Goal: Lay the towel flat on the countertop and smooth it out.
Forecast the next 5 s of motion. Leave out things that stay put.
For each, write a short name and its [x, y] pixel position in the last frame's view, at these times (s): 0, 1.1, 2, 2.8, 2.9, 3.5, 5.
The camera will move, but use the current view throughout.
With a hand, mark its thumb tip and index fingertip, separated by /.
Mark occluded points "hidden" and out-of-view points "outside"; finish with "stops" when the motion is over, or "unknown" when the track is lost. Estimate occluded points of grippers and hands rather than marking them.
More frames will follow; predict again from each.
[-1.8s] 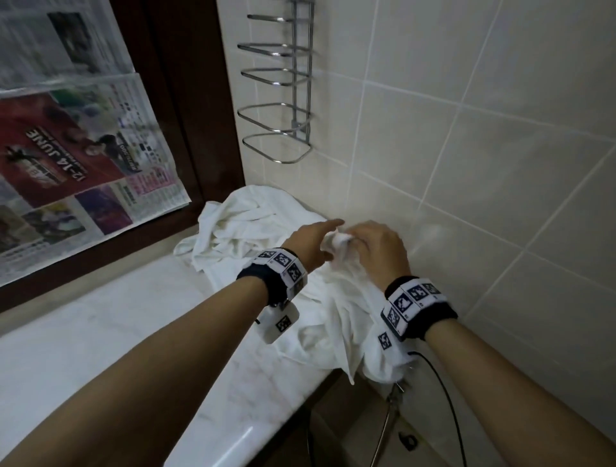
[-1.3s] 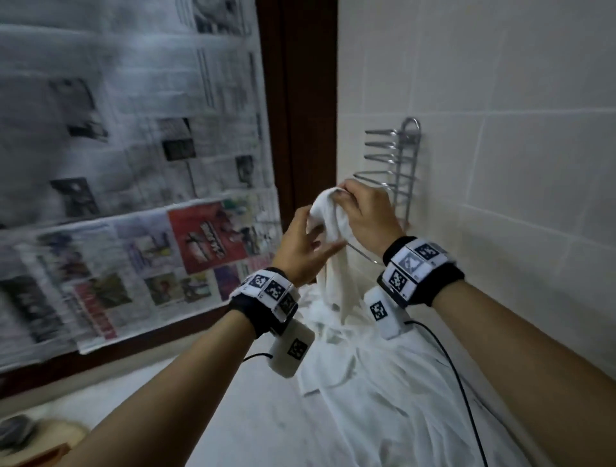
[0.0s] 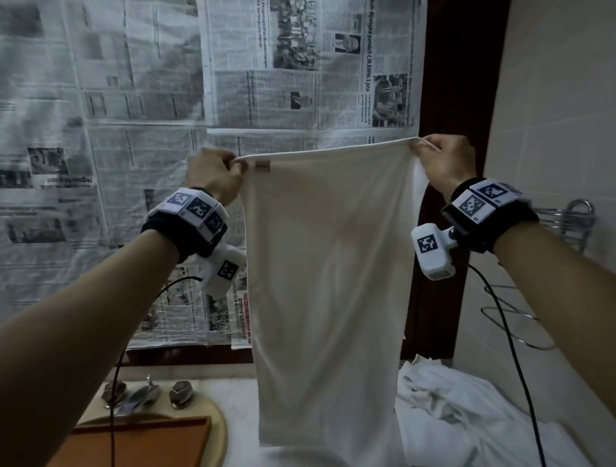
white hand towel: [329, 303] outside outside stops
left hand: [244, 161]/[243, 177] [268, 365]/[263, 366] outside outside outside outside [298, 463]/[288, 443]
right hand: [412, 140]/[413, 156] [357, 371]/[357, 358] outside outside outside outside outside/[348, 444]

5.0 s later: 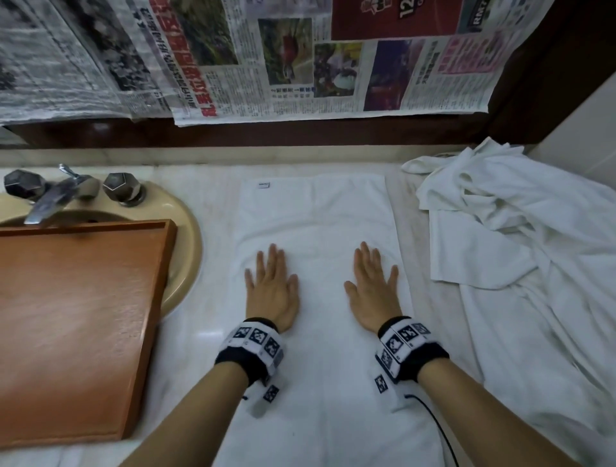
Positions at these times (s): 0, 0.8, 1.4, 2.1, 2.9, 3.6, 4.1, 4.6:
left hand: [292, 277]/[279, 252] [297, 216]/[280, 203] [313, 198]/[309, 185] [268, 201]/[264, 181] [312, 291]/[305, 262] [257, 341]/[242, 310] [306, 405]/[299, 359] [256, 379]/[236, 345]
right hand: [348, 284]/[358, 254] [334, 229]/[350, 204] [317, 207]/[316, 185] [356, 202]/[366, 180] [323, 307]/[329, 277] [361, 353]/[373, 317] [318, 406]/[313, 362] [391, 375]/[412, 343]

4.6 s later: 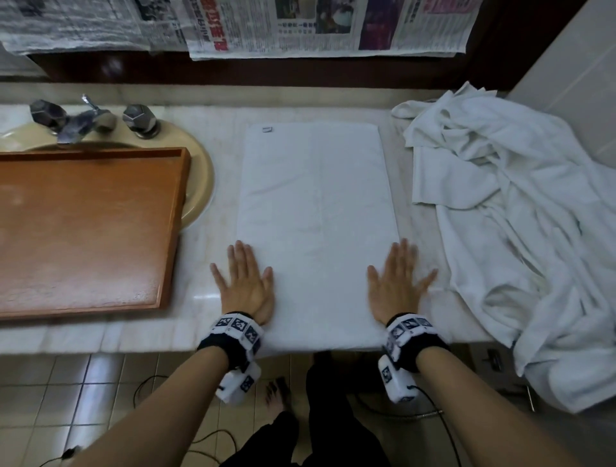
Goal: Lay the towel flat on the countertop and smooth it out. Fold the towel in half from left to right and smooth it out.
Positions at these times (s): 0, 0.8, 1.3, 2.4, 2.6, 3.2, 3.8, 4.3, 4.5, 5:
white hand towel: [320, 233] [320, 233] [320, 233] [317, 236] [319, 240] [311, 247] [296, 239] [295, 242] [296, 239] [294, 236]
left hand: [266, 271]/[248, 247] [269, 199]/[249, 188] [274, 165]/[264, 147] [285, 159]/[267, 146] [340, 166]/[329, 182] [339, 174]/[334, 183] [255, 186]/[256, 200] [249, 176]/[248, 184] [244, 176]/[242, 184] [241, 176]/[240, 186]
right hand: [377, 269]/[395, 248] [360, 206]/[380, 189] [350, 165]/[359, 147] [336, 113]/[330, 110] [322, 107]/[316, 108] [335, 93]/[326, 96] [269, 102]/[267, 109] [279, 129]/[271, 125] [276, 122]/[274, 121] [270, 123]/[271, 118]

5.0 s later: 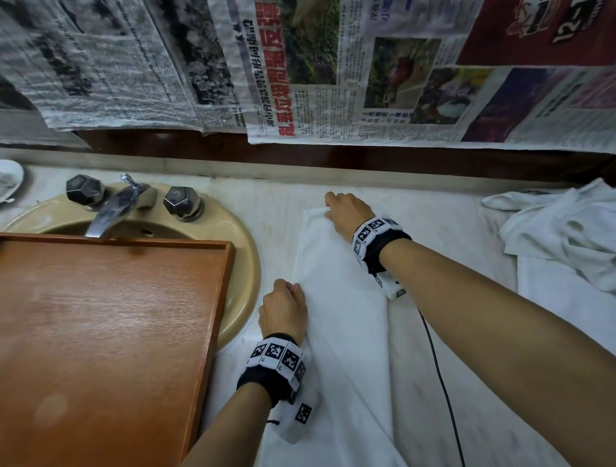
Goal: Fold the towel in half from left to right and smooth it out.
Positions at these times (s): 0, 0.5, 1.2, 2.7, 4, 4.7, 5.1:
white hand towel: [343, 332] [336, 334] [334, 365] [338, 394] [334, 400] stops
left hand: [294, 283]/[291, 292] [294, 282]/[288, 291] [295, 285]/[288, 297] outside outside outside outside
right hand: [331, 210]/[332, 201] [316, 256]/[309, 224] [364, 333]/[360, 314] [381, 457]/[373, 396] [386, 448]/[383, 395] [303, 450]/[287, 452] [306, 433]/[283, 431]

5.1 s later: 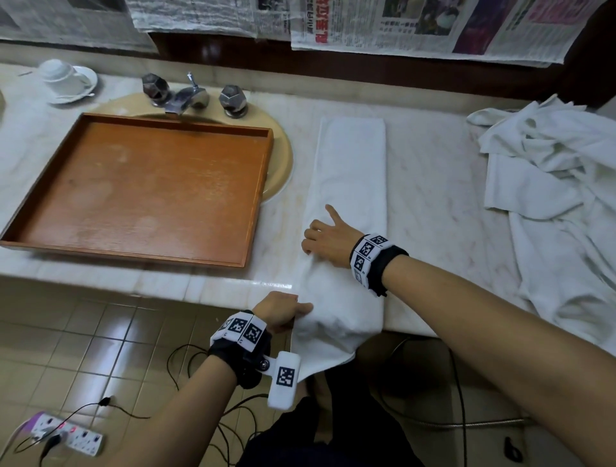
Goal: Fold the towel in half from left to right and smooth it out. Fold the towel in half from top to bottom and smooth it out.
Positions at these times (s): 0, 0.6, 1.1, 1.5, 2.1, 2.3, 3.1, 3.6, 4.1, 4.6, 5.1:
left hand: [319, 307]/[304, 312] [281, 296]/[285, 303] [291, 300]/[285, 307] [291, 299]/[282, 304] [296, 263]/[292, 272] [296, 261]/[291, 269] [338, 210]/[312, 196] [352, 171]/[341, 159] [333, 140]/[313, 134] [350, 169]/[345, 149] [356, 162]/[355, 141]
right hand: [328, 241]/[311, 245] [303, 239]/[304, 241] [300, 241]/[303, 242] [305, 242]/[300, 243] [306, 216]/[301, 224] [303, 216]/[300, 225] [356, 219]/[363, 194] [374, 198]/[364, 174] [368, 199]/[370, 169] [373, 168]/[380, 149] [368, 171]/[371, 151]

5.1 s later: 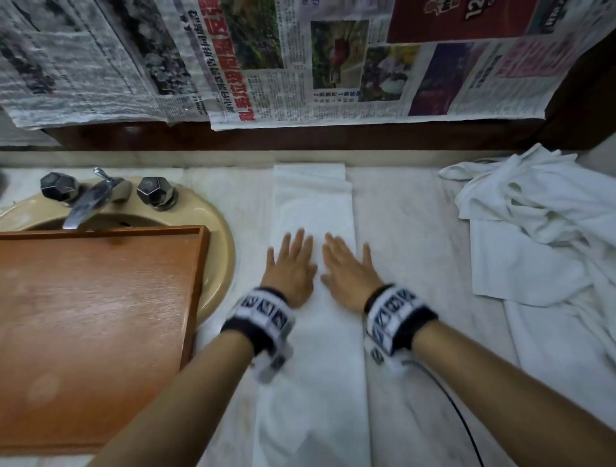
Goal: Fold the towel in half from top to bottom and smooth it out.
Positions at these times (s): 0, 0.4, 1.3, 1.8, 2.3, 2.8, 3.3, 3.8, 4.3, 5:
white hand towel: [314, 308] [314, 308] [318, 315] [316, 285] [314, 292] [315, 300] [314, 307] [312, 321] stops
left hand: [310, 257]/[307, 228] [308, 348]/[302, 310] [298, 376]/[301, 337] [303, 306]/[302, 272] [327, 335]/[331, 308] [325, 333]/[331, 307] [274, 385]/[272, 369] [260, 440]/[256, 431] [298, 423]/[290, 376] [279, 352]/[252, 330]
right hand: [326, 266]/[328, 236] [328, 356]/[338, 316] [342, 375]/[351, 336] [339, 306]/[344, 273] [353, 400]/[362, 398] [361, 434]/[368, 429] [343, 427]/[358, 420] [331, 456]/[323, 456] [316, 445]/[315, 398] [355, 367]/[378, 337]

